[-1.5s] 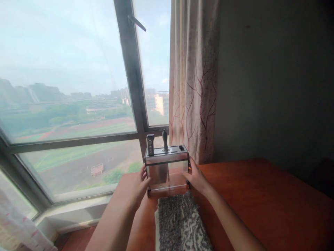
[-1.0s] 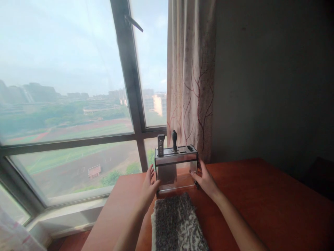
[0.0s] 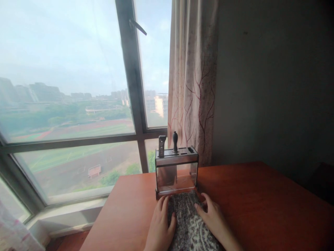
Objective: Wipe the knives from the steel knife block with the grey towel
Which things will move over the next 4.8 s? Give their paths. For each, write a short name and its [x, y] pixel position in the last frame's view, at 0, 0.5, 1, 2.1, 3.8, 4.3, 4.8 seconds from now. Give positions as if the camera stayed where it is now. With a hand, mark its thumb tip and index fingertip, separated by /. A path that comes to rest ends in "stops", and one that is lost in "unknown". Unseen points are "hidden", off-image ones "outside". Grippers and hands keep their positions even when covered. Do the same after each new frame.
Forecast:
grey patterned towel: [187, 224] [188, 222] [179, 223] [187, 228] [219, 236] [211, 240] [216, 250]
cleaver with dark handle: [165, 166] [165, 166] [165, 166] [165, 166] hidden [169, 247] outside
left hand: [171, 214]/[170, 197] [169, 214]/[165, 198] [165, 205]/[169, 201] [161, 149]/[158, 144] unknown
right hand: [198, 205]/[200, 195] [195, 219]/[187, 214] [195, 218]/[182, 226] [193, 210]/[181, 216] [205, 200]/[188, 202] [196, 206]/[182, 212] [193, 209]/[181, 221]

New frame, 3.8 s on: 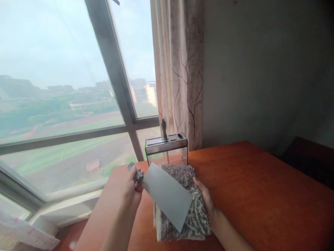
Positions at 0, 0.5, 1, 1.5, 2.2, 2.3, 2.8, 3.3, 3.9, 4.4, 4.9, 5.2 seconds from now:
grey patterned towel: [187, 206] [184, 210] [188, 216] [183, 225] [180, 238] [180, 239] [181, 234] [180, 236] [179, 229] [181, 231] [183, 239] [181, 237]
cleaver with dark handle: hidden [163, 220] [162, 223] [162, 225] [152, 217] [152, 218] [163, 227] [158, 229] [163, 229] [158, 224] [161, 232] [161, 233]
right hand: [192, 179]/[178, 182] [184, 185]/[172, 191] [181, 188]/[171, 198] [172, 209]/[164, 196] [168, 230]/[161, 218] [169, 236]/[161, 224] [169, 217]/[163, 208] [168, 229]/[162, 218] [170, 206]/[165, 202] [168, 210]/[164, 209] [168, 223]/[161, 212] [167, 219]/[162, 208]

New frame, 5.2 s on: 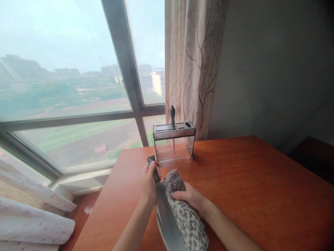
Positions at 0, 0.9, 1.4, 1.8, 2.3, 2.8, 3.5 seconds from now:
grey patterned towel: [185, 213] [184, 215] [184, 213] [193, 188] [201, 178] [194, 180] [196, 182]
cleaver with dark handle: [165, 208] [162, 206] [154, 187] [163, 173] [172, 169] [166, 155] [171, 162]
left hand: [155, 163]/[158, 165] [150, 161]/[153, 162] [128, 161]/[131, 162] [140, 158]/[141, 167] [150, 161]/[152, 173] [142, 158]/[143, 170] [150, 164]/[152, 178]
right hand: [173, 197]/[168, 188] [169, 199]/[165, 191] [172, 196]/[168, 187] [191, 169]/[188, 167] [205, 162]/[199, 161] [204, 167]/[199, 165] [200, 162]/[197, 162]

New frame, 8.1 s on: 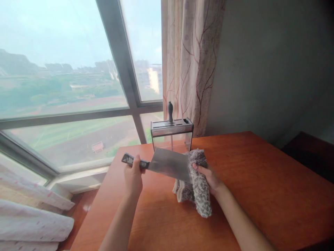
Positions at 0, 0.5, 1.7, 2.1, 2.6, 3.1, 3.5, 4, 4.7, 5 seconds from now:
grey patterned towel: [196, 183] [199, 198] [184, 201] [183, 203] [186, 205] [186, 191] [184, 182] [189, 187] [187, 205] [191, 210]
cleaver with dark handle: [164, 165] [161, 178] [169, 208] [167, 208] [171, 212] [170, 211] [172, 210] [167, 208] [168, 205] [159, 192]
left hand: [139, 157]/[141, 166] [134, 157]/[137, 165] [159, 161]/[159, 173] [158, 161]/[156, 174] [168, 165]/[167, 176] [158, 161]/[158, 173] [158, 161]/[162, 169] [152, 158]/[151, 170] [150, 159]/[152, 170] [138, 157]/[141, 169]
right hand: [194, 166]/[191, 163] [189, 173]/[183, 174] [175, 188]/[169, 177] [173, 191]/[168, 178] [174, 196]/[169, 177] [181, 183]/[180, 170] [188, 180]/[182, 175] [191, 172]/[184, 172] [174, 188]/[169, 183] [175, 190]/[168, 187]

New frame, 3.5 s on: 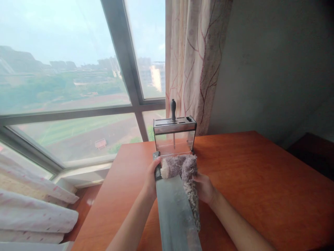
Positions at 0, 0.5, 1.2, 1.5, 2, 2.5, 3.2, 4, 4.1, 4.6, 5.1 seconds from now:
grey patterned towel: [187, 181] [191, 185] [190, 203] [193, 208] [191, 203] [192, 211] [201, 178] [191, 180] [190, 180] [200, 168] [197, 168]
cleaver with dark handle: [174, 208] [169, 205] [170, 202] [162, 190] [173, 203] [157, 185] [172, 163] [169, 150] [169, 151] [181, 149] [195, 150]
left hand: [161, 159]/[165, 166] [154, 156]/[154, 168] [153, 156]/[155, 167] [140, 155]/[144, 166] [161, 159]/[162, 172] [136, 155]/[140, 164] [154, 156]/[157, 163] [146, 154]/[151, 158] [148, 155]/[153, 159] [156, 158]/[166, 170] [179, 171]/[182, 181]
right hand: [190, 178]/[185, 173] [193, 171]/[186, 170] [177, 186]/[171, 181] [177, 187]/[170, 185] [176, 181]/[170, 176] [175, 194]/[169, 184] [200, 158]/[198, 157] [198, 161]/[193, 160] [197, 161]/[192, 160] [211, 154]/[206, 151] [203, 162]/[200, 156]

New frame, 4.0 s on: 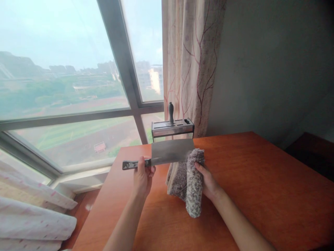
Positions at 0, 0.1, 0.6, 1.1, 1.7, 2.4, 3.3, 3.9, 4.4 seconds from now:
grey patterned towel: [189, 182] [188, 182] [198, 170] [194, 170] [211, 159] [199, 166] [221, 157] [191, 172] [212, 161]
cleaver with dark handle: [166, 153] [167, 153] [179, 151] [192, 152] [195, 155] [200, 152] [198, 157] [196, 152] [198, 155]
left hand: [144, 157]/[149, 161] [146, 158]/[151, 162] [154, 161]/[164, 172] [177, 174]/[180, 184] [175, 172]/[180, 185] [182, 177]/[183, 182] [179, 174]/[179, 182] [182, 180]/[174, 191] [180, 178]/[180, 189]
right hand: [195, 163]/[190, 162] [194, 163]/[190, 162] [208, 156]/[204, 152] [201, 164]/[197, 158] [215, 153]/[214, 149] [205, 159]/[199, 155] [225, 151]/[221, 146] [191, 169]/[190, 164] [214, 153]/[210, 149]

